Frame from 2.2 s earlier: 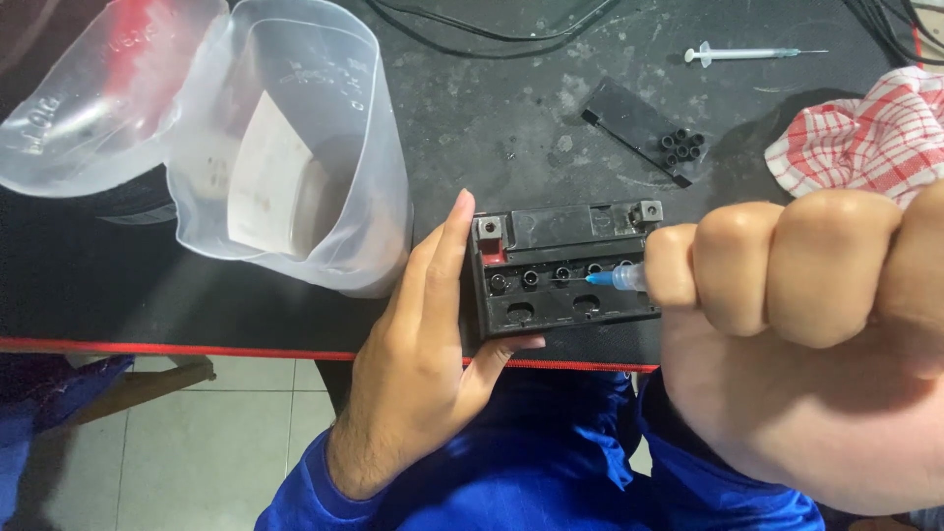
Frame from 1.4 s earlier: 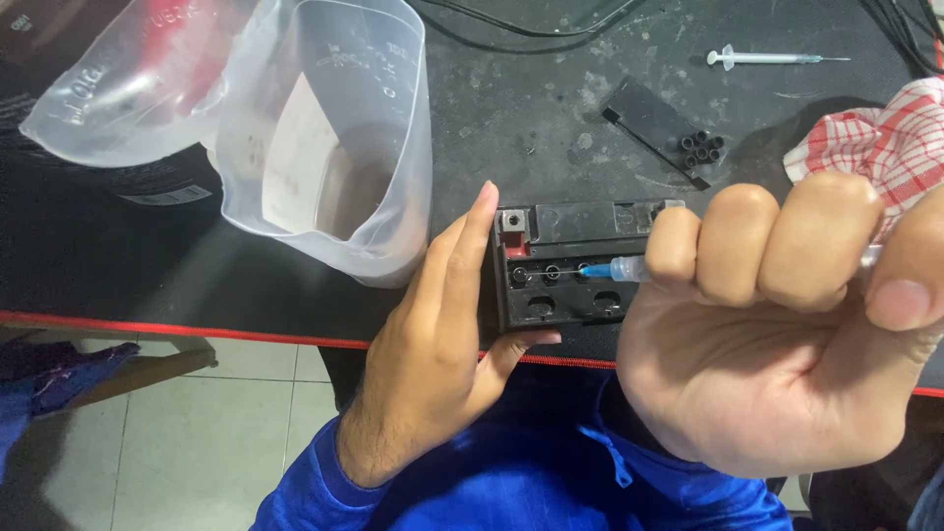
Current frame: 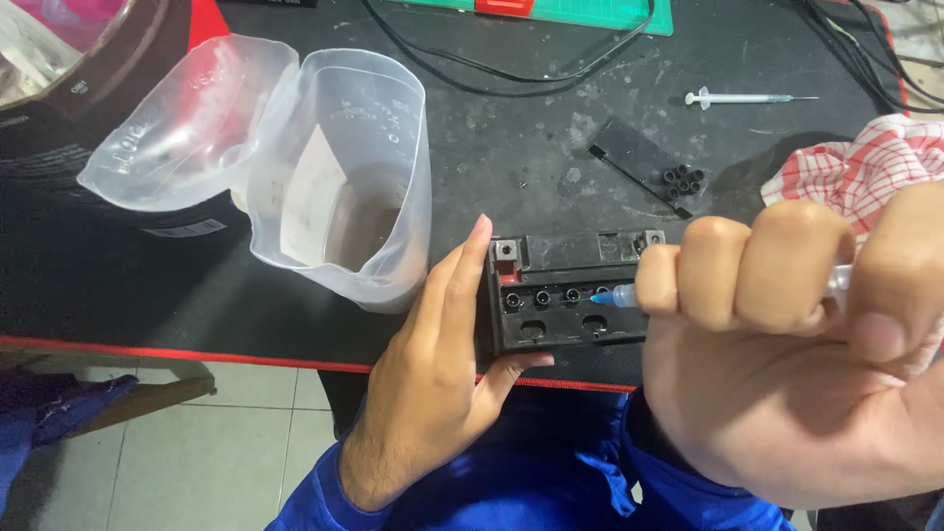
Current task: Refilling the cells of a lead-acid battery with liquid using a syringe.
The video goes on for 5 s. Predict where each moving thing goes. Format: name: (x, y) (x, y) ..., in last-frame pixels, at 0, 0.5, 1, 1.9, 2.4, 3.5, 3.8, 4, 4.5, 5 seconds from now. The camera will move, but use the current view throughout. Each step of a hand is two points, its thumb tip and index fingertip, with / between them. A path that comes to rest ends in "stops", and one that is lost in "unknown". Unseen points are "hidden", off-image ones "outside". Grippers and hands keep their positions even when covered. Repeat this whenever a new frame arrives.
large syringe with blue needle hub: (627, 295) (585, 292) (586, 297) (592, 293) (605, 290) (690, 293) (687, 292) (685, 294) (719, 291) (653, 290)

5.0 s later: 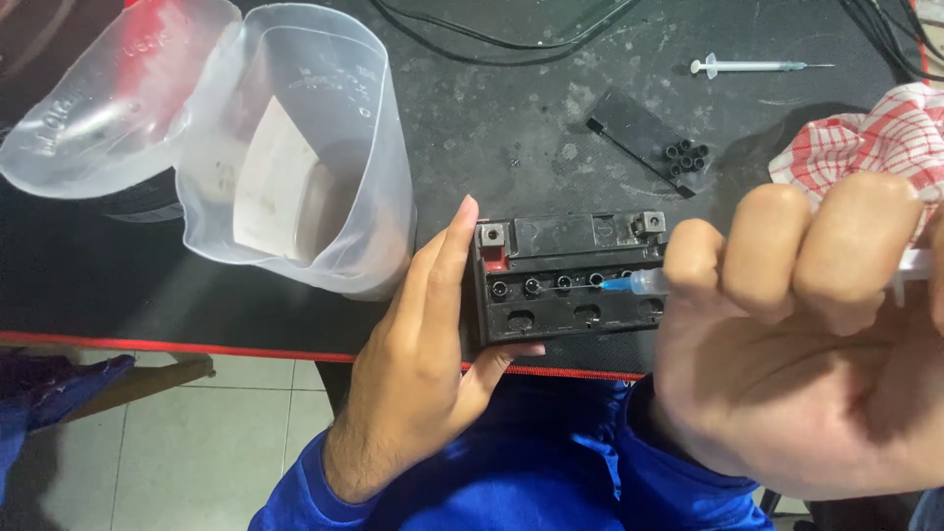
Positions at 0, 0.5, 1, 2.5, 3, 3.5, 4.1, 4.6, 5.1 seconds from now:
large syringe with blue needle hub: (649, 282) (589, 286) (580, 285) (680, 275) (685, 275) (664, 286) (662, 290) (671, 287) (673, 282)
right hand: outside/(889, 338) (931, 294)/(836, 348) (908, 282)/(799, 304) outside/(905, 363) outside outside/(924, 342) outside/(917, 351) outside/(928, 323) outside/(906, 313)

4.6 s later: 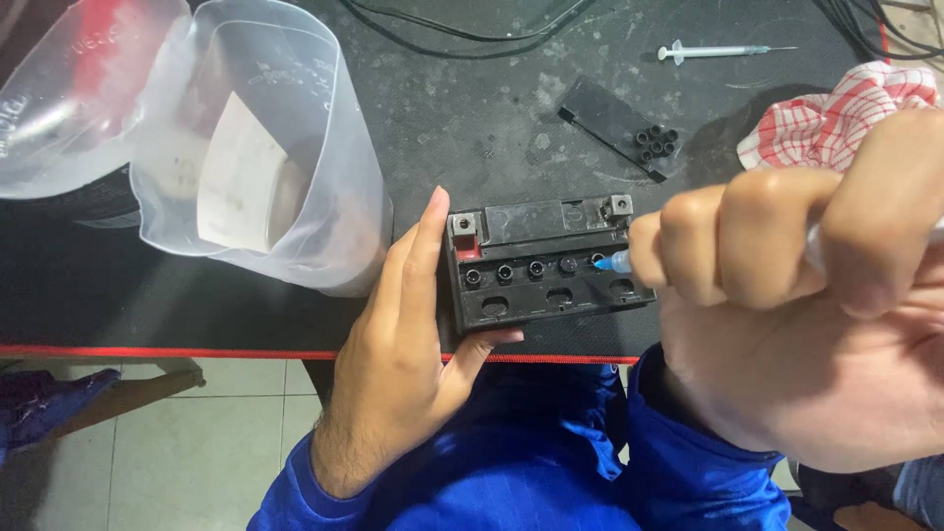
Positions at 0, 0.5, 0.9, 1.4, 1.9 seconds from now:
large syringe with blue needle hub: (621, 263) (626, 258) (634, 261) (609, 241) (587, 246)
right hand: outside/(858, 283) (921, 253)/(838, 275) (941, 271)/(874, 271) (853, 232)/(834, 253) (794, 224)/(803, 234)

